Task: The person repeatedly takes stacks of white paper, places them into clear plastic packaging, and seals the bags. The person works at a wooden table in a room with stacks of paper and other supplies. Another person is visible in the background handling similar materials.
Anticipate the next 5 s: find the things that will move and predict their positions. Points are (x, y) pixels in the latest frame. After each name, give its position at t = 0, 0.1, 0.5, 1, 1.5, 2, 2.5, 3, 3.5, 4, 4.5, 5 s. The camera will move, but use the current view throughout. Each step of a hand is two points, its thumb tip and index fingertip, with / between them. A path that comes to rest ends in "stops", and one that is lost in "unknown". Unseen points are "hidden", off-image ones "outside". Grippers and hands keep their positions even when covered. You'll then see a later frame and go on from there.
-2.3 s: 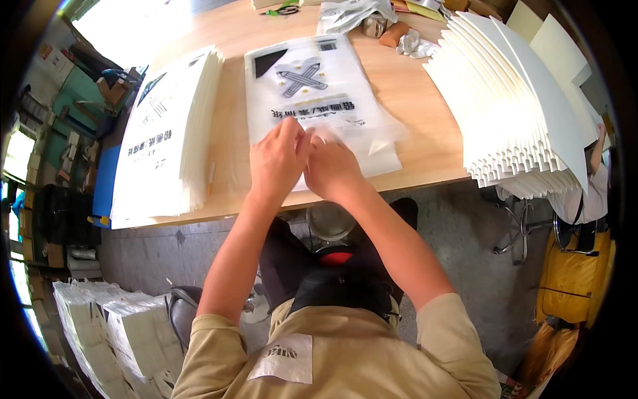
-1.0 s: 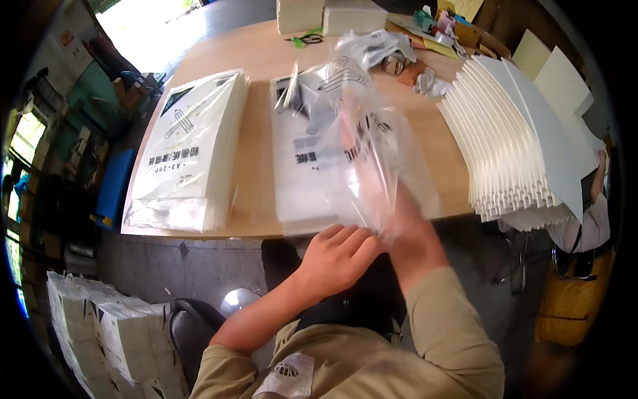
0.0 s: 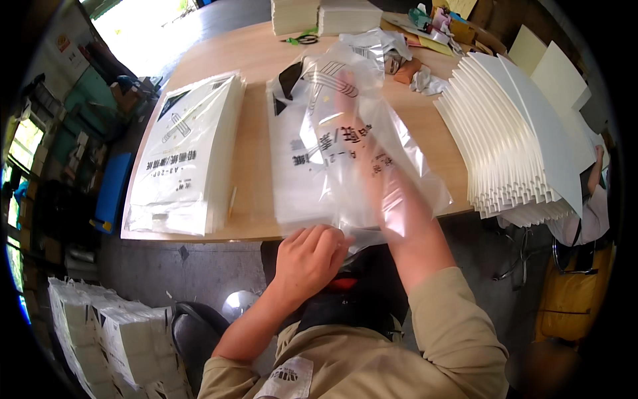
clear printed plastic bag: (357, 140) (331, 144) (336, 133) (335, 132) (336, 141) stops
bundle of white paper sheets: (543, 122) (543, 122) (543, 122) (543, 122) (543, 122) (543, 122) (557, 139) (566, 140) (576, 148) (594, 175) (543, 202) (504, 208)
left hand: (347, 243)/(336, 238) (332, 242)/(319, 226) (322, 206)/(327, 197) (328, 198)/(333, 188) (324, 209)/(324, 192) (330, 225)/(335, 199) (331, 229)/(331, 202) (387, 215)/(398, 194) (521, 154)/(532, 150) (535, 180)/(544, 185) (486, 264)/(494, 229) (455, 176)/(447, 161)
right hand: (337, 80)/(337, 71) (303, 82)/(308, 75) (309, 91)/(326, 74) (323, 129)/(320, 126) (443, 231)/(430, 223) (540, 185)/(549, 179) (536, 166)/(536, 160) (532, 164)/(529, 158) (544, 220)/(548, 210) (565, 236)/(549, 218) (558, 267)/(558, 250) (523, 299)/(535, 283)

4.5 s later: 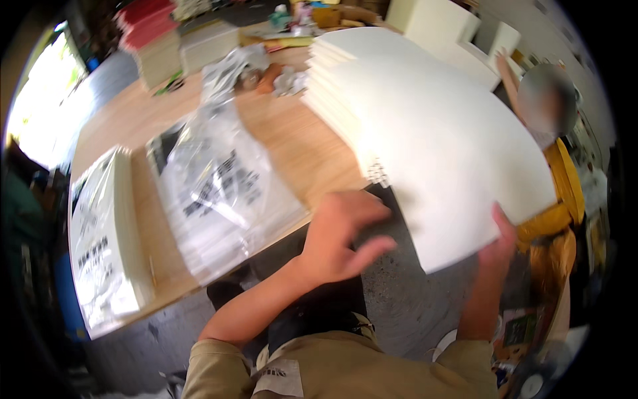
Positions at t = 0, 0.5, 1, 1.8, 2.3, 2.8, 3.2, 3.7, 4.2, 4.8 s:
bundle of white paper sheets: (444, 155) (409, 176) (367, 158) (333, 158) (396, 141) (360, 163) (362, 161) (359, 160) stops
left hand: (392, 246)/(384, 209) (336, 166)/(326, 154) (277, 184)/(263, 161) (249, 194)/(237, 174) (287, 117)/(281, 90) (291, 121)/(288, 98) (293, 122)/(289, 97) (297, 121)/(288, 94) (298, 110)/(285, 87) (206, 76)/(224, 50)
right hand: (497, 205)/(492, 187) (471, 250)/(480, 228) (432, 268)/(437, 236) (415, 245)/(423, 217) (460, 226)/(469, 203) (403, 229)/(410, 209) (393, 238)/(399, 222) (392, 235)/(395, 222) (389, 232)/(395, 218) (431, 241)/(436, 220)

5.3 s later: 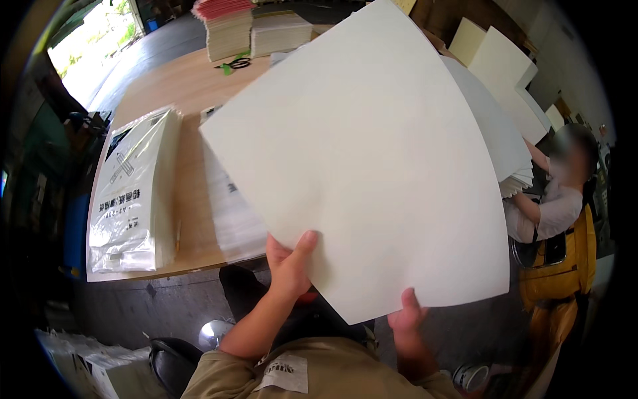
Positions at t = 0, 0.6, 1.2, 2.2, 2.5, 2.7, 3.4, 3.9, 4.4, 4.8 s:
clear printed plastic bag: (231, 199) (231, 199) (231, 199) (231, 199) (231, 199) (231, 199) (231, 199) (231, 199) (270, 178) (267, 180)
bundle of white paper sheets: (369, 170) (317, 176) (336, 185) (337, 229) (358, 238) (380, 236) (392, 242) (433, 235) (413, 235) (372, 256)
left hand: (310, 233)/(295, 209) (272, 244)/(265, 222) (281, 267)/(262, 246) (361, 287)/(336, 257) (380, 292)/(357, 258) (397, 284)/(367, 254) (398, 301)/(372, 257) (286, 249)/(283, 232) (281, 232)/(265, 233) (277, 226)/(272, 227)
right hand: (405, 293)/(418, 262) (420, 243)/(422, 206) (406, 271)/(413, 250) (372, 305)/(387, 255) (395, 302)/(403, 265) (406, 297)/(416, 272) (414, 295)/(413, 277) (436, 284)/(432, 268) (427, 281)/(427, 264) (400, 295)/(400, 282)

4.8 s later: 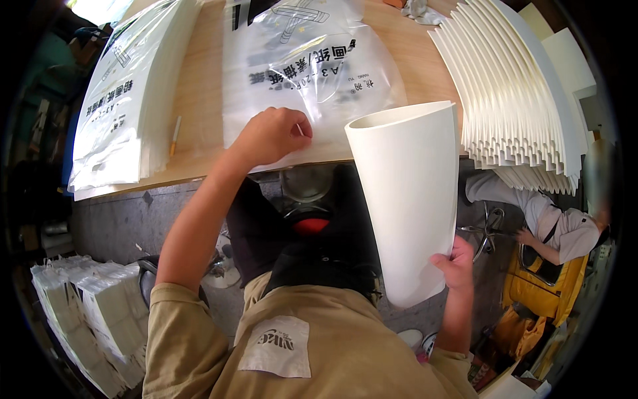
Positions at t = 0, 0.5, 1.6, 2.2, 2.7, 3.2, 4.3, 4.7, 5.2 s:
clear printed plastic bag: (314, 68) (315, 69) (356, 38) (391, 28) (408, 54) (439, 55) (438, 38) (455, 67) (385, 50)
bundle of white paper sheets: (411, 199) (413, 204) (393, 170) (417, 176) (415, 182) (411, 139) (426, 127) (418, 99) (381, 72)
left hand: (306, 135)/(300, 135) (304, 150)/(313, 128) (308, 134)/(356, 84) (349, 141)/(387, 105) (374, 152)/(399, 143) (421, 205)/(441, 196) (363, 78)/(363, 75) (351, 154)/(349, 155) (317, 159)/(314, 159)
right hand: (431, 256)/(432, 239) (430, 257)/(432, 241) (439, 237)/(452, 225) (445, 230)/(457, 215) (437, 232)/(443, 219) (429, 182)/(431, 171) (442, 131)/(434, 130) (431, 89)/(426, 91) (379, 52)/(390, 41)

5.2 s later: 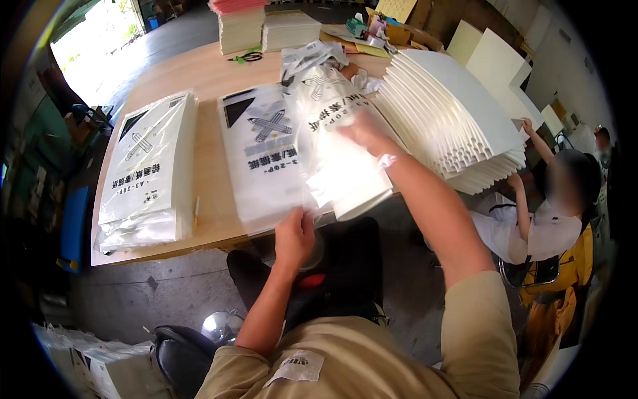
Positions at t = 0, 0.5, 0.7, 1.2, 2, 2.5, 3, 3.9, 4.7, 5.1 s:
clear printed plastic bag: (337, 130) (289, 144) (288, 156) (291, 159) (291, 164) (290, 158) (284, 155) (261, 150) (252, 153) (239, 149)
bundle of white paper sheets: (341, 145) (291, 154) (290, 159) (294, 164) (294, 169) (290, 154) (283, 149) (261, 147) (253, 146) (240, 144)
left hand: (308, 214)/(306, 215) (282, 225)/(279, 231) (280, 225)/(280, 226) (284, 228)/(290, 226) (286, 228)/(292, 234) (284, 228)/(288, 237) (238, 205)/(254, 198) (210, 161)/(208, 139) (191, 169)/(194, 161) (189, 176)/(184, 154)
right hand: (336, 130)/(343, 119) (300, 129)/(320, 122) (313, 148)/(327, 128) (313, 242)/(314, 237) (313, 210)/(307, 223) (307, 195)/(307, 198) (303, 184)/(304, 187) (350, 188)/(338, 197) (294, 165)/(290, 168) (289, 161)/(287, 153)

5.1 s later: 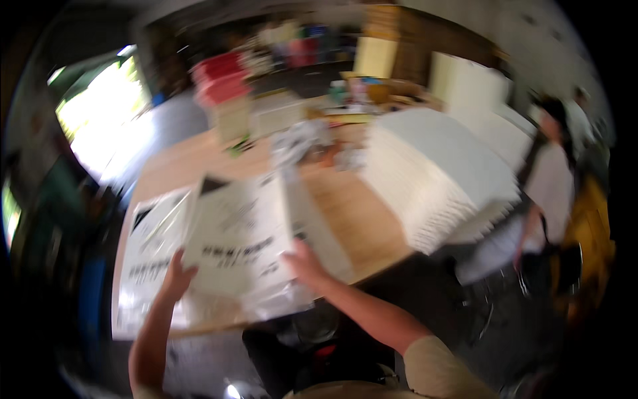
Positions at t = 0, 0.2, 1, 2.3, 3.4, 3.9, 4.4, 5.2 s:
clear printed plastic bag: (239, 244) (211, 233) (162, 260) (152, 258) stops
bundle of white paper sheets: (239, 239) (209, 227) (162, 254) (152, 254) stops
clear printed plastic bag: (314, 229) (314, 229) (314, 229) (314, 229) (276, 236) (273, 238) (281, 241) (282, 241)
left hand: (197, 270)/(190, 250) (167, 261)/(158, 244) (124, 288)/(122, 285) (278, 304)/(277, 301) (278, 303)/(269, 300) (269, 294)/(265, 294) (252, 266)/(244, 267) (281, 271)/(278, 271)
right hand: (282, 255)/(281, 247) (252, 251)/(252, 245) (176, 284)/(193, 261) (336, 292)/(334, 279) (293, 301)/(289, 295) (291, 297)/(290, 293) (305, 307)/(303, 301) (305, 300)/(298, 292)

